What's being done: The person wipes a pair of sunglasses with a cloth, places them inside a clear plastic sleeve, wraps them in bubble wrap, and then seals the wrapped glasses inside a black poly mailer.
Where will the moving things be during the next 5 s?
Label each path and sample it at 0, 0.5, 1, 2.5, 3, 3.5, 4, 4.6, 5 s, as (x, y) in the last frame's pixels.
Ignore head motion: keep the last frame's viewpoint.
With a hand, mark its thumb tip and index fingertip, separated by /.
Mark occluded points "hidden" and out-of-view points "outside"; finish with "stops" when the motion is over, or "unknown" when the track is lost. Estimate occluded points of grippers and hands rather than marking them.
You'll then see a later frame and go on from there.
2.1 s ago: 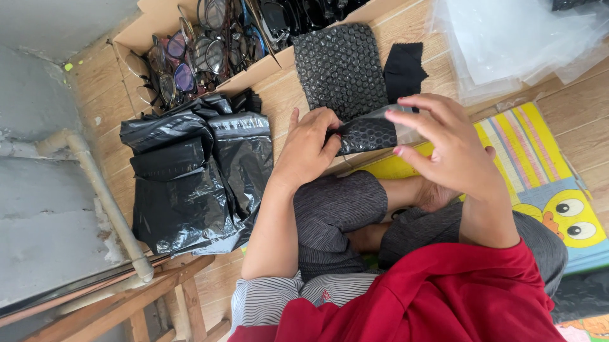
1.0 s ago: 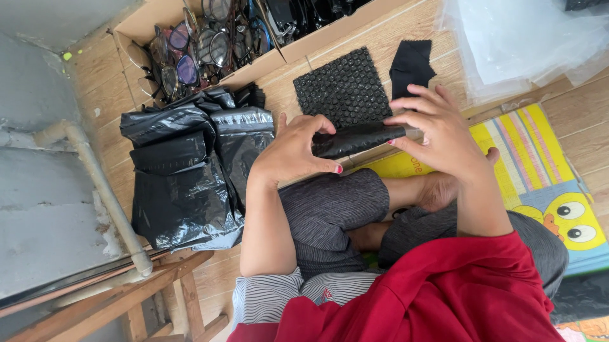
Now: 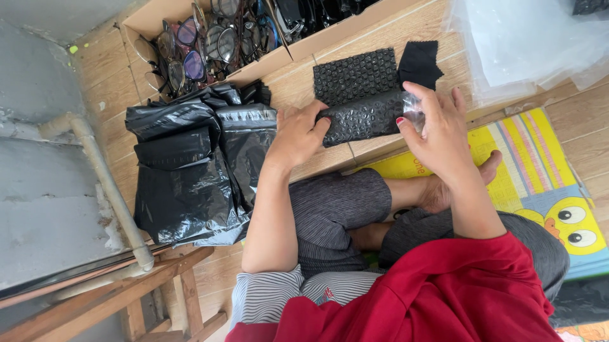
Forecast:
sleeved sunglasses in black bubble wrap: (362, 105) (365, 107) (366, 107) (365, 88) (370, 103) (375, 112) (362, 94) stops
black poly mailer: (185, 187) (185, 187) (185, 187) (185, 187) (185, 187) (185, 187) (185, 187) (197, 178) (191, 133)
left hand: (329, 122)/(330, 111) (329, 117)/(334, 89) (336, 118)/(342, 106) (364, 118)/(355, 93) (381, 118)/(372, 100) (381, 122)/(375, 107) (377, 142)/(361, 105) (262, 173)/(230, 160) (274, 174)/(226, 151)
right hand: (399, 123)/(404, 86) (398, 113)/(406, 92) (402, 117)/(407, 94) (383, 125)/(388, 103) (398, 128)/(394, 111) (394, 129)/(404, 88) (389, 107)/(390, 86) (244, 154)/(221, 140) (221, 110)/(223, 111)

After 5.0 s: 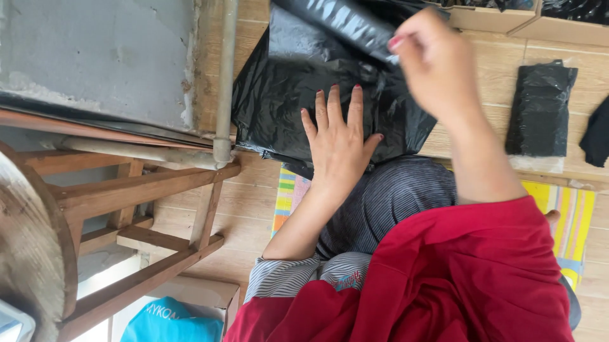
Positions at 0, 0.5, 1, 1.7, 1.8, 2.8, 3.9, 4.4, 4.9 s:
sleeved sunglasses in black bubble wrap: (540, 114) (540, 114) (540, 114) (563, 123) (561, 129) (549, 136) hidden hidden hidden
black poly mailer: (328, 43) (412, 52) (367, 53) (367, 53) (367, 53) (375, 51) (504, 104) outside outside
left hand: (378, 138)/(355, 87) (352, 102)/(358, 75) (523, 140)/(503, 91) (555, 134)/(544, 108) (556, 139)/(547, 114) (442, 79)/(438, 66) (570, 178)/(559, 174) (598, 192)/(599, 165) (607, 243)/(591, 237)
right hand: (398, 39)/(398, 42) (532, 117)/(529, 119) (554, 130)/(559, 113) (551, 154)/(588, 122) (545, 160)/(584, 127) (553, 157)/(580, 125) (535, 157)/(531, 152) (565, 160)/(560, 154) (555, 192)/(552, 186)

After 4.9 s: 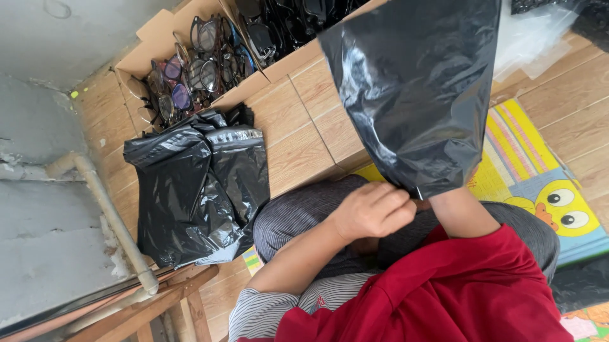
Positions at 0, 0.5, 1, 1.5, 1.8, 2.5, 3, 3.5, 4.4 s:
black poly mailer: (419, 90) (417, 133) (404, 163) (338, 119) (371, 81) (385, 112) (368, 122) (361, 129) (334, 112)
left hand: (415, 208)/(415, 205) (433, 243)/(433, 244) (345, 183)/(338, 149) (299, 152)/(278, 124) (334, 153)/(326, 127) (326, 149)/(336, 136) (312, 143)/(314, 126) (299, 147)/(284, 118) (305, 155)/(309, 150)
right hand: (447, 148)/(437, 146) (463, 155)/(451, 151) (448, 128)/(431, 121) (455, 124)/(435, 116) (368, 169)/(370, 131) (422, 158)/(423, 156) (404, 131)/(403, 109) (397, 142)/(406, 98) (356, 184)/(341, 148)

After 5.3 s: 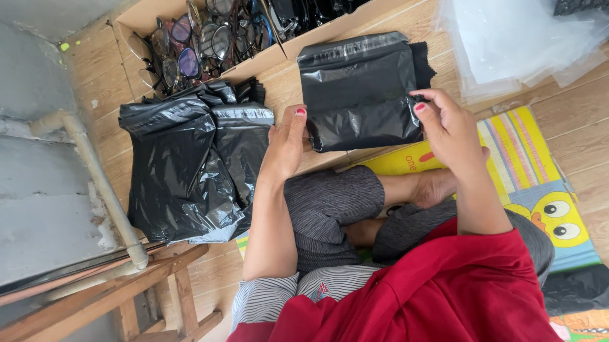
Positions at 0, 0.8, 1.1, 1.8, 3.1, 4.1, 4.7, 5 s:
black poly mailer: (360, 97) (358, 99) (357, 98) (348, 106) (354, 105) (350, 105) (350, 92) (350, 91)
left hand: (301, 110)/(308, 107) (310, 155)/(298, 113) (307, 144)/(297, 108) (293, 132)/(293, 109) (329, 110)/(335, 102) (326, 120)/(327, 109) (324, 109)/(285, 80) (345, 137)/(337, 123)
right hand: (420, 105)/(412, 96) (423, 100)/(425, 82) (420, 103)/(423, 81) (413, 104)/(416, 80) (418, 97)/(412, 79) (388, 152)/(384, 117) (395, 85)/(404, 60) (395, 85)/(408, 52)

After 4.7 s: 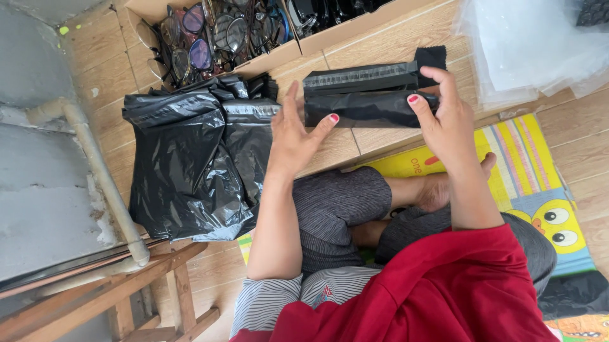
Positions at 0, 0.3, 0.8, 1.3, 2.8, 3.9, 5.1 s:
black poly mailer: (366, 100) (365, 98) (351, 114) (334, 100) (376, 132) (547, 247) (598, 209)
black cleaning cloth: (431, 62) (431, 62) (439, 109) (435, 103) stops
left hand: (339, 116)/(298, 83) (359, 145)/(349, 130) (345, 122)/(333, 124) (333, 114)/(317, 107) (353, 137)/(341, 113) (513, 274)/(535, 232) (542, 249)/(543, 237)
right hand: (414, 95)/(424, 70) (413, 95)/(428, 61) (389, 138)/(397, 95) (476, 37)/(447, 12) (411, 164)/(405, 130) (590, 280)/outside outside

